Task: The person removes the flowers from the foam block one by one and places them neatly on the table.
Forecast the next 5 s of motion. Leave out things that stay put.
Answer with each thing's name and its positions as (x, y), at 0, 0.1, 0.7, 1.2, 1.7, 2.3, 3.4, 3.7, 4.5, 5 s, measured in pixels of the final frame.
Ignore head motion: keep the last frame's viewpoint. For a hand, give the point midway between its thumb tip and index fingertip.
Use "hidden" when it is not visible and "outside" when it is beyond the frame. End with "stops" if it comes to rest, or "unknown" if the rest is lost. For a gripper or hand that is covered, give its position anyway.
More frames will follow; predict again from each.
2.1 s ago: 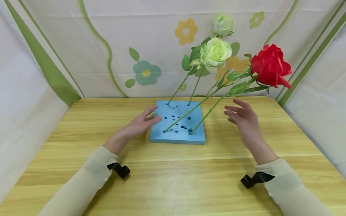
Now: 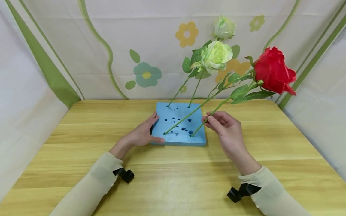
red artificial rose: (240, 93) (240, 93) (242, 92) (251, 89) (257, 88) (256, 94) (233, 108) (229, 113) (227, 120) (224, 120)
right hand: (209, 117) (209, 116) (211, 116) (219, 112) (224, 109) (231, 105) (228, 112) (228, 117) (229, 123) (227, 125)

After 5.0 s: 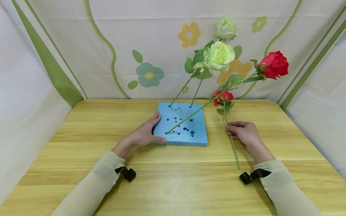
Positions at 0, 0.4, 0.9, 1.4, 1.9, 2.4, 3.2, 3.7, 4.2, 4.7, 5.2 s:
red artificial rose: (225, 90) (225, 90) (225, 90) (225, 90) (225, 90) (225, 90) (225, 90) (225, 90) (231, 98) (231, 97) (237, 95)
right hand: (229, 125) (229, 125) (230, 125) (231, 120) (219, 118) (211, 117) (201, 117) (190, 117) (192, 115) (196, 114) (202, 111)

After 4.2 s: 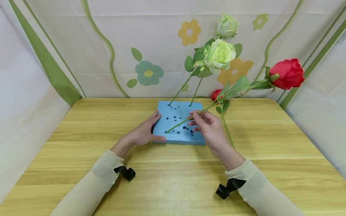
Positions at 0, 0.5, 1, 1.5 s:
red artificial rose: (231, 97) (231, 96) (238, 94) (236, 96)
right hand: (192, 114) (196, 113) (202, 110) (209, 109)

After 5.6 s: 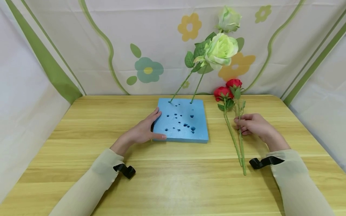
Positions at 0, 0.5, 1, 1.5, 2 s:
right hand: (236, 121) (241, 115) (242, 113) (232, 107) (212, 99)

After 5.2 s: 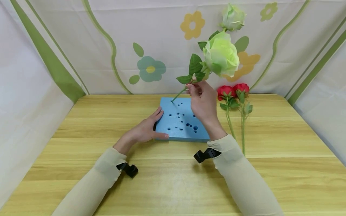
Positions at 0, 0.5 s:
pale green artificial rose: (200, 78) (214, 73)
right hand: (189, 82) (200, 78)

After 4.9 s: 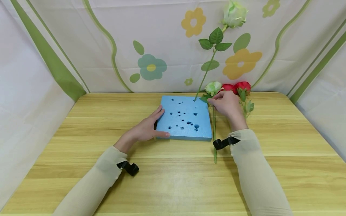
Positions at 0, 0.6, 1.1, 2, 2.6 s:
right hand: (211, 100) (202, 91) (201, 87) (199, 90) (196, 90)

